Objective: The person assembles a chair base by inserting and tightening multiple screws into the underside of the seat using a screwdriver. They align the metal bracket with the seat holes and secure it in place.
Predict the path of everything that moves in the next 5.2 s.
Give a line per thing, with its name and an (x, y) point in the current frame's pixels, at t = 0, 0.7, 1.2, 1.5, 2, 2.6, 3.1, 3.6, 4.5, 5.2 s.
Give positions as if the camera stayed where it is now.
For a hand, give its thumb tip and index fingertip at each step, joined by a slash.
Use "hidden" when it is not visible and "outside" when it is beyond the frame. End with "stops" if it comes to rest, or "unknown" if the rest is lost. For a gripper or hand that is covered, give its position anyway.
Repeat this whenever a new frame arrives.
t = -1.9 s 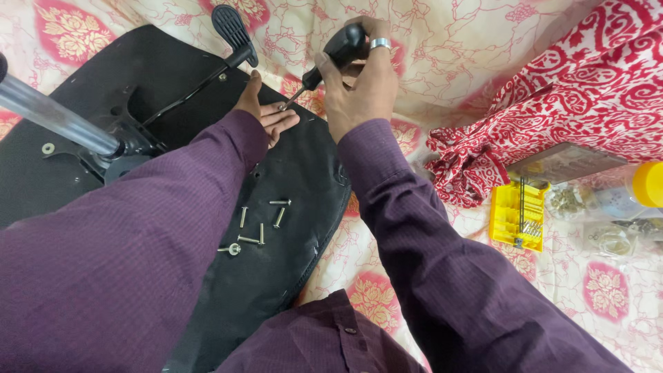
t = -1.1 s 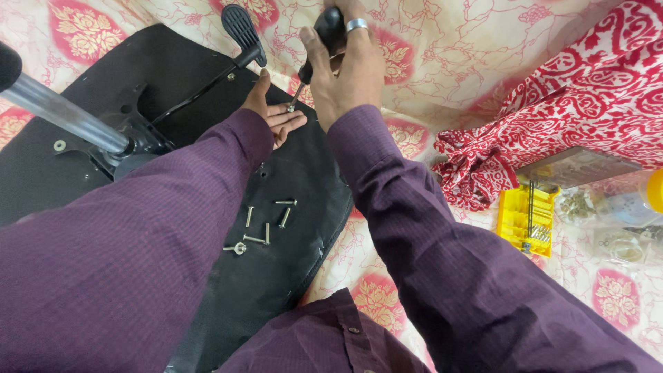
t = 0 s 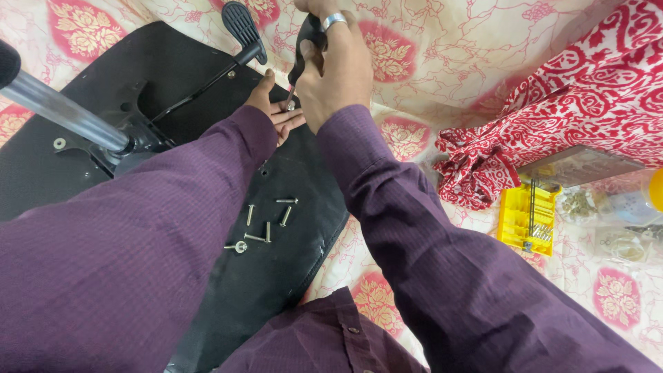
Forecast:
black-handled screwdriver: (305, 50) (360, 125) (334, 155) stops
left hand: (265, 72)/(291, 106) (298, 112)/(299, 106) (307, 107)/(306, 109) (309, 108)/(307, 112) (312, 106)/(305, 114) (312, 110)/(306, 113) (310, 109)/(304, 112) (310, 108)/(304, 108) (310, 110)/(304, 109) (310, 109)/(303, 114)
right hand: (309, 46)/(305, 7) (390, 113)/(416, 117) (330, 182)/(346, 163) stops

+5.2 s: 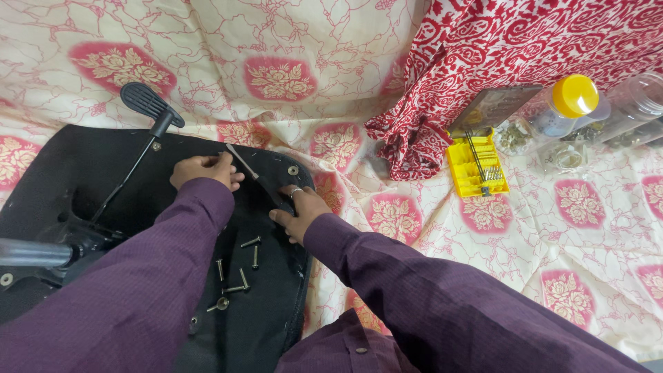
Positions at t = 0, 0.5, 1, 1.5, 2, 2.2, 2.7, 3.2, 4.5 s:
black-handled screwdriver: (265, 186) (264, 185) (264, 186) (264, 185) (264, 186) (265, 186) (266, 185) (267, 188) (263, 212)
silver screw: hidden hidden hidden hidden hidden hidden (222, 159) (230, 181) outside
left hand: (228, 155)/(225, 162) (229, 155)/(226, 159) (235, 154)/(227, 161) (235, 153)/(213, 156) (227, 162)/(222, 160) (225, 162)/(222, 156) (227, 162)/(224, 158) (230, 184)/(228, 178) (161, 304)/(142, 338)
right hand: (271, 214)/(280, 190) (270, 213)/(279, 190) (270, 213)/(280, 190) (270, 214)/(280, 190) (270, 214)/(280, 190) (271, 214)/(280, 190) (272, 214)/(282, 190) (274, 215)/(282, 192) (282, 231)/(289, 202)

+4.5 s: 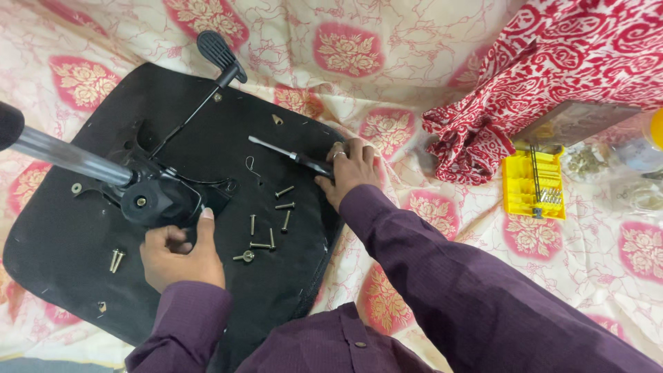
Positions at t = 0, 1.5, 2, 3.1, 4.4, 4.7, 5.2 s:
black-handled screwdriver: (306, 162) (318, 152) (325, 148) (324, 138) (317, 110) (320, 123) (315, 133)
left hand: (206, 212)/(185, 236) (249, 76)/(280, 87) (291, 83)/(312, 96) (257, 104)/(231, 87) (224, 89)/(216, 91) stops
right hand: (319, 183)/(331, 158) (323, 175)/(339, 158) (321, 171)/(340, 160) (325, 162)/(342, 160) (316, 136)/(332, 134) (320, 148)/(334, 149) (318, 159)/(333, 153)

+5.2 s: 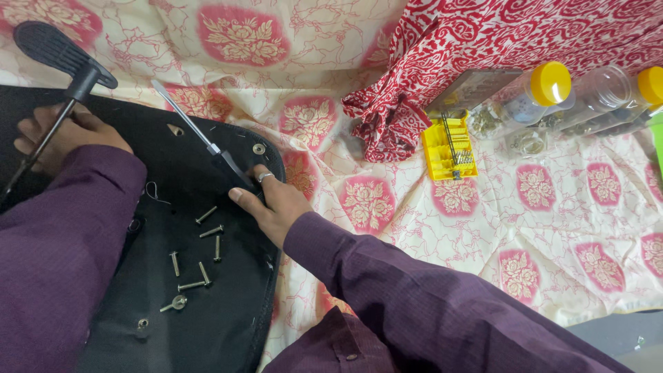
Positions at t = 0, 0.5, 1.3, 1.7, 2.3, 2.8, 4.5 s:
black-handled screwdriver: (224, 160) (223, 154) (219, 154) (219, 153) (181, 120) (68, 66) hidden
left hand: (76, 115)/(60, 118) (76, 111)/(64, 115) (84, 107)/(69, 116) (75, 106)/(62, 116) (88, 115)/(34, 122) (103, 125)/(23, 111) unknown
right hand: (235, 192)/(251, 176) (235, 187)/(247, 173) (231, 187)/(246, 172) (231, 185)/(249, 169) (188, 137)/(198, 107) (70, 75)/(91, 42) (106, 96)/(111, 76)

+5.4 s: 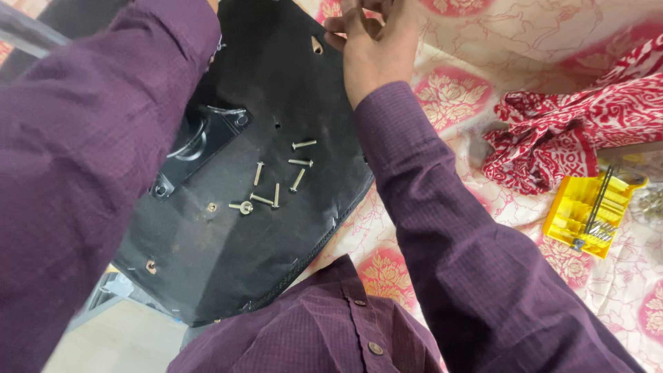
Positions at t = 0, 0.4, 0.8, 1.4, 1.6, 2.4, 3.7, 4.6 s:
right hand: (350, 5)/outside outside outside outside outside outside outside outside

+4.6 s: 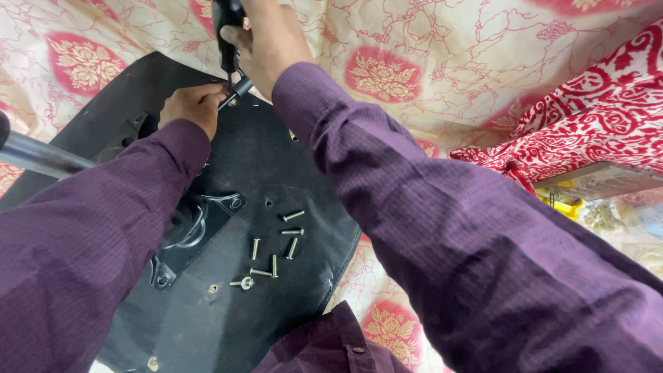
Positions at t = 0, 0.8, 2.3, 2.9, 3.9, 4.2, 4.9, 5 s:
black-handled screwdriver: (227, 41) (204, 42) (211, 41) (235, 35) (224, 47) (229, 46) (233, 51) (233, 51)
silver screw: (232, 102) hidden hidden (225, 106) (223, 106) stops
left hand: (221, 93)/(223, 88) (220, 94)/(222, 95) (245, 100)/(226, 101) (242, 118)/(219, 103) stops
right hand: (227, 28)/(232, 6) (192, 35)/(200, 21) (189, 29)/outside (232, 17)/(240, 2) (228, 34)/(229, 13) (225, 27)/(237, 14) (221, 24)/(241, 19) (221, 24)/(240, 19)

